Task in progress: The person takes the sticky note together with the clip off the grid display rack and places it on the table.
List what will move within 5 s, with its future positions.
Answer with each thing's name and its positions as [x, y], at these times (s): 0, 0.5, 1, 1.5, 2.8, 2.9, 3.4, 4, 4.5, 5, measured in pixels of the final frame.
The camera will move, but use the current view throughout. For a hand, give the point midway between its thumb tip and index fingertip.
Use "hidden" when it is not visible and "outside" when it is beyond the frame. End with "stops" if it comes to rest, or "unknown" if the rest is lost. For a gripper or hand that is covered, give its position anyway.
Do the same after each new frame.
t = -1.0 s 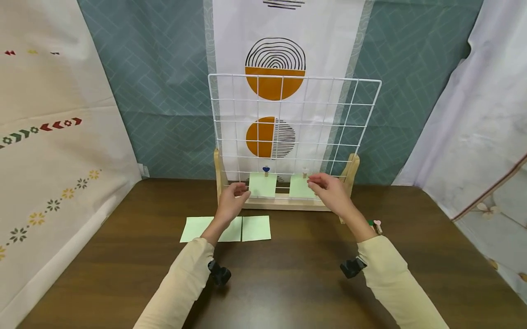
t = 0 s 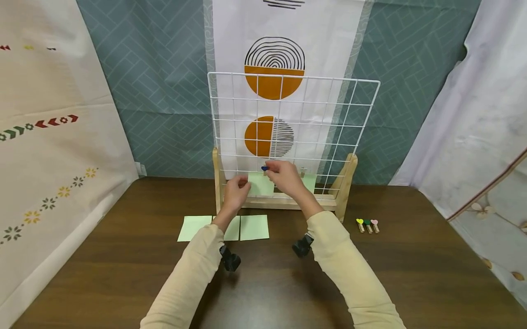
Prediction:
light green sticky note: [261, 185] [262, 184] [262, 184] [262, 185] [261, 194] [261, 195] [270, 206] [279, 220] [284, 224] [287, 224]
wooden clip with blue heart: [264, 170] [264, 170] [264, 170] [264, 170] [277, 169] [281, 171] [295, 182] [315, 193] [337, 202] [351, 210]
left hand: [247, 182] [247, 181] [248, 180] [248, 181] [246, 190] [246, 192] [254, 204] [264, 218] [269, 221] [272, 222]
right hand: [263, 167] [260, 165] [260, 167] [260, 166] [274, 167] [277, 169] [291, 180] [312, 192] [334, 199] [348, 207]

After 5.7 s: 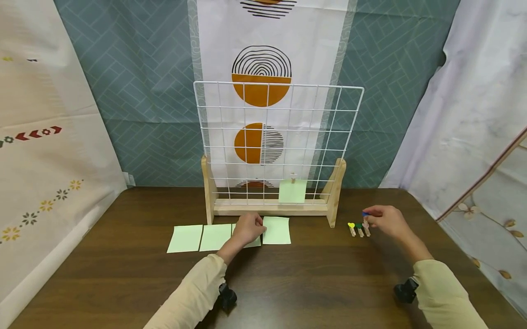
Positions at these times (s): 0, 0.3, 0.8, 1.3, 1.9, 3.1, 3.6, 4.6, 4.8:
wooden clip with blue heart: [366, 218] [372, 224] stops
left hand: [261, 228] [260, 229] [259, 230] [257, 227] [254, 225] [271, 196] [276, 191] [279, 193] [279, 194]
right hand: [362, 216] [370, 222] [371, 226] [372, 220] [357, 211] [306, 180] [294, 174] stops

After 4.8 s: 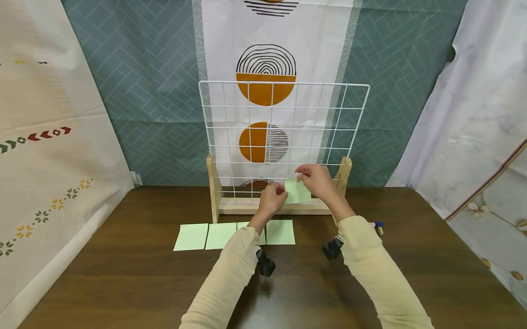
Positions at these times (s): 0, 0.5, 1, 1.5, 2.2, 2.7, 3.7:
light green sticky note: [297, 191] [298, 192] [298, 195] [293, 198] [296, 210] [309, 222] [311, 228]
wooden clip with white heart: [299, 176] [299, 176] [298, 173] [304, 177] [320, 182] [343, 201] [385, 219]
left hand: [284, 193] [283, 192] [283, 196] [278, 201] [280, 214] [294, 225] [297, 231]
right hand: [296, 173] [297, 172] [297, 169] [300, 174] [318, 179] [341, 196] [382, 215]

